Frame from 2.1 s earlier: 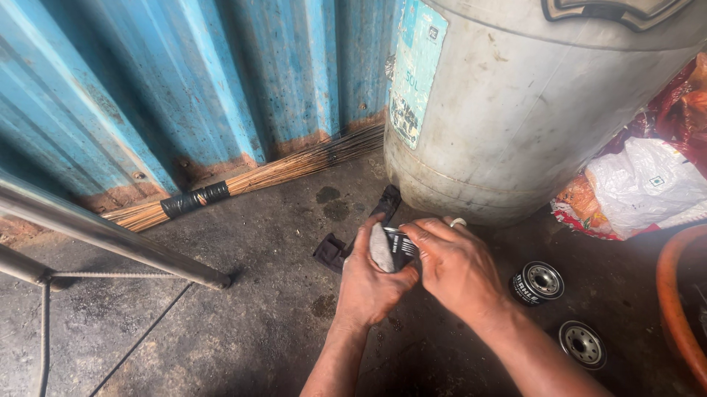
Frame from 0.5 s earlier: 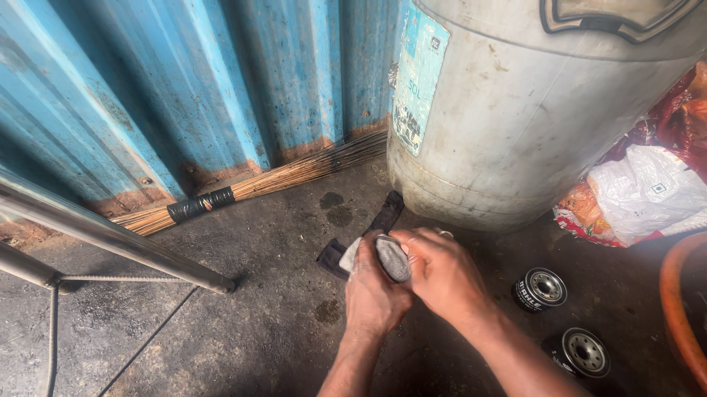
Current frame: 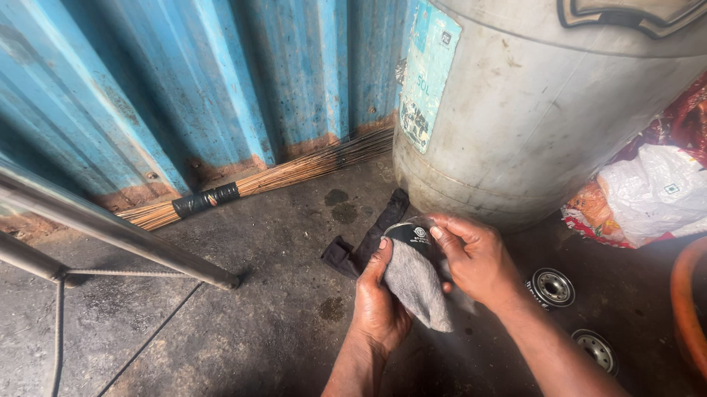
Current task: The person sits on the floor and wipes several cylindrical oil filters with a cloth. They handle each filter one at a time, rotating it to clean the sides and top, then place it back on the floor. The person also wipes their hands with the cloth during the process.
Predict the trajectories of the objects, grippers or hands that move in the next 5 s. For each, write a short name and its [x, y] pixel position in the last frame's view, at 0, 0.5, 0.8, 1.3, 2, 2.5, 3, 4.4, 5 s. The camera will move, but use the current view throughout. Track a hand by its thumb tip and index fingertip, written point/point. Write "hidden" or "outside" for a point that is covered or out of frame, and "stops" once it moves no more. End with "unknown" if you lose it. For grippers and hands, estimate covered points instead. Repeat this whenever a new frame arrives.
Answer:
black oil filter: [413, 243] [401, 245] [399, 250] [387, 232] [369, 237] [364, 236] [395, 253] [427, 270] [427, 243]
grey cloth: [415, 282] [386, 251] [387, 252] [389, 259] [377, 259] [350, 251] [382, 273] [374, 239] [400, 314]
left hand: [383, 238]/[418, 237] [422, 265]/[380, 217] [414, 275]/[383, 219] [390, 243]/[368, 221] [369, 242]/[355, 219] [366, 234]/[352, 212] [352, 246]/[381, 223] [419, 256]/[412, 226] [391, 272]/[411, 248]
right hand: [436, 235]/[425, 225] [432, 246]/[411, 223] [426, 255]/[406, 229] [439, 253]/[445, 215] [405, 282]/[409, 235] [347, 309]/[405, 231] [397, 256]/[439, 227] [427, 238]/[415, 239] [405, 236]/[418, 212]

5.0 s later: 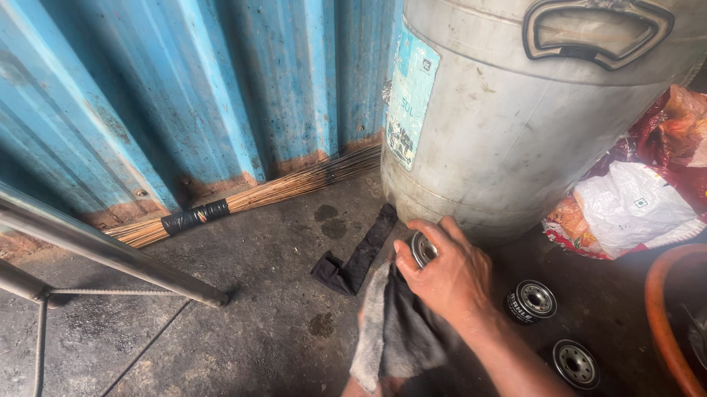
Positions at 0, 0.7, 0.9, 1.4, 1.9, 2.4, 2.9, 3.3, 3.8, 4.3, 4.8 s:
black oil filter: [420, 256] [405, 287] [401, 295] [419, 284] [438, 272] [370, 266] [374, 270] [383, 297] [356, 279] [360, 271] [378, 283]
grey cloth: [393, 325] [397, 288] [375, 320] [390, 279] [381, 358] [442, 267] [377, 306] [410, 285] [374, 290] [417, 312] [402, 305]
left hand: [385, 284]/[404, 260] [393, 269]/[406, 267] [381, 274]/[400, 284] [385, 263]/[398, 263] [388, 279]/[386, 302] [324, 247]/[373, 247] [381, 270]/[392, 268] [364, 263]/[391, 270] [362, 259]/[373, 258] [330, 256]/[350, 261] [373, 259]/[376, 263]
right hand: [398, 248]/[411, 225] [418, 253]/[427, 261] [411, 273]/[411, 258] [399, 258]/[413, 260] [431, 253]/[455, 228] [442, 247]/[437, 246] [380, 280]/[394, 274] [441, 243]/[448, 241] [377, 288]/[368, 262] [430, 252]/[418, 274] [404, 258]/[395, 256]

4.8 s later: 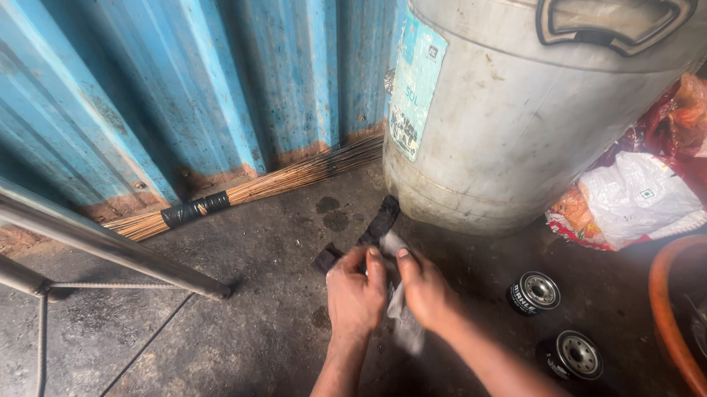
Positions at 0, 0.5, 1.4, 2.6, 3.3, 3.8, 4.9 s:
black oil filter: [378, 276] [370, 280] [381, 269] [387, 266] [386, 260] [391, 273] hidden
grey cloth: [402, 298] [374, 261] [396, 284] [406, 276] [400, 281] [442, 258] [361, 259]
left hand: [373, 252]/[376, 256] [345, 246]/[355, 251] [365, 241]/[374, 256] [369, 240]/[379, 244] [369, 240]/[386, 254] [357, 245]/[386, 248] [317, 257]/[345, 246]
right hand: [404, 250]/[395, 248] [383, 307]/[381, 251] [400, 283]/[405, 240] [409, 291]/[408, 241] [410, 276]/[414, 237] [439, 250]/[435, 235] [366, 292]/[363, 244]

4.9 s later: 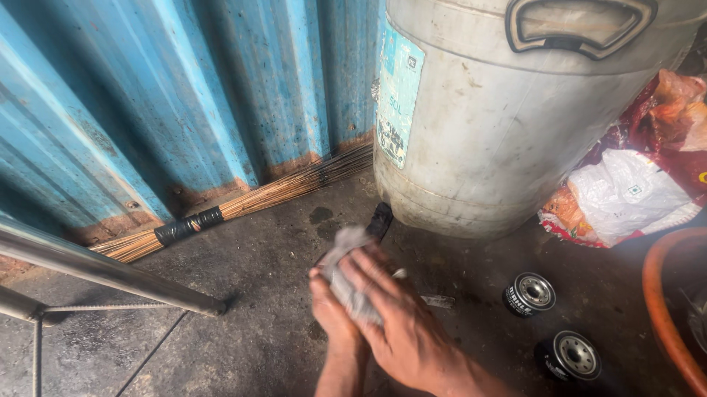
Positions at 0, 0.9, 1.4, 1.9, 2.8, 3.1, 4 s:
black oil filter: hidden [354, 269] [379, 285] [360, 277] [367, 275] [364, 272] [381, 275]
grey cloth: [349, 276] [385, 296] [409, 293] [368, 293] [392, 294] [406, 277] [441, 258]
left hand: [309, 274]/[337, 262] [313, 272]/[353, 259] [381, 255]/[379, 260] [351, 254]/[358, 257] [362, 263]/[346, 253] [339, 262]/[339, 255] [355, 270]/[358, 263]
right hand: [356, 308]/[350, 261] [376, 282]/[378, 265] [404, 284]/[397, 250] [379, 283]/[371, 249] [398, 276]/[381, 248] [415, 261]/[398, 252] [453, 237]/[422, 235]

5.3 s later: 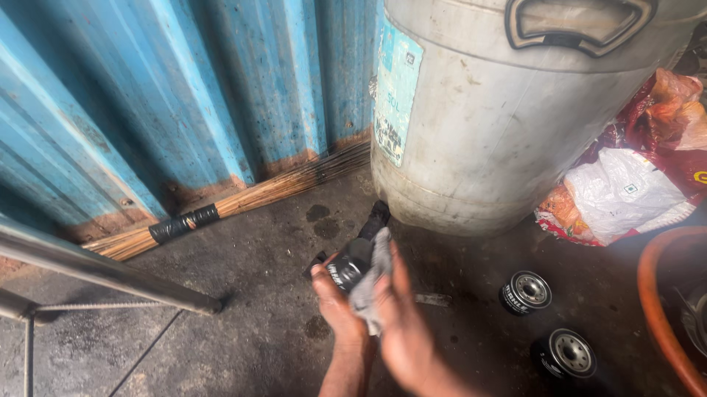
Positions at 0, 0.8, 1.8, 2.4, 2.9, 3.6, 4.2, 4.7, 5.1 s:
black oil filter: [351, 266] [262, 280] [374, 294] [378, 299] [368, 275] [342, 266] [352, 271] [378, 278] [382, 285]
grey cloth: [373, 282] [370, 370] stops
black cloth: [372, 224] [372, 224] [406, 278] [408, 259] [381, 283] [333, 287] [352, 283] [408, 311] [348, 267]
left hand: [313, 271]/[343, 258] [229, 300]/[260, 279] [338, 260]/[376, 261] [347, 257]/[391, 267] [349, 249]/[351, 254] [323, 252]/[343, 254] [339, 256]/[348, 253] [380, 267]/[371, 243] [322, 252]/[347, 247]
right hand: [387, 279]/[380, 249] [374, 304]/[369, 266] [426, 248]/[425, 247] [425, 265]/[404, 249] [402, 286]/[392, 263] [365, 307]/[357, 280] [373, 311]/[365, 276] [394, 264]/[377, 280] [342, 335]/[358, 296]

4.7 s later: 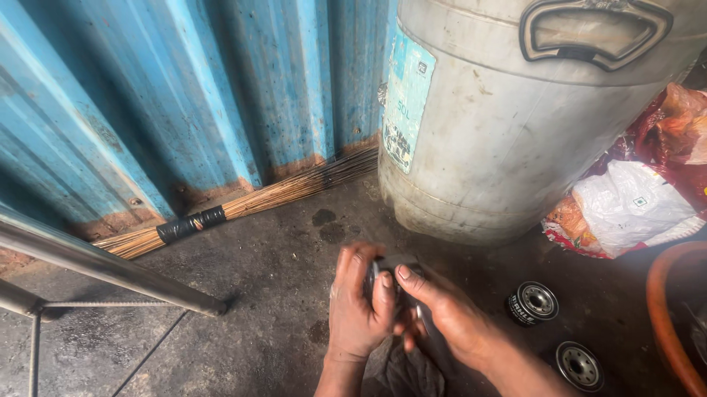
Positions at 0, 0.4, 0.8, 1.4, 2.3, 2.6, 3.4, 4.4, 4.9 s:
black oil filter: [387, 282] [390, 290] [393, 296] [384, 284] [393, 285] [378, 278] [366, 273] [393, 289] [404, 297]
black cloth: [422, 314] [367, 271] [419, 324] [396, 252] [424, 312] [388, 271] [427, 266] [407, 259] [411, 267]
left hand: [389, 272]/[380, 249] [330, 256]/[355, 251] [380, 284]/[390, 272] [347, 266]/[378, 262] [377, 271]/[380, 260] [355, 256]/[377, 257] [337, 252]/[340, 249] [361, 267]/[372, 259] [375, 275]/[386, 261]
right hand: [402, 269]/[384, 285] [348, 338]/[365, 300] [426, 271]/[411, 285] [405, 249]/[381, 253] [406, 257]/[397, 277] [390, 277]/[389, 260] [420, 274]/[410, 253] [411, 254]/[395, 267] [415, 255]/[402, 265]

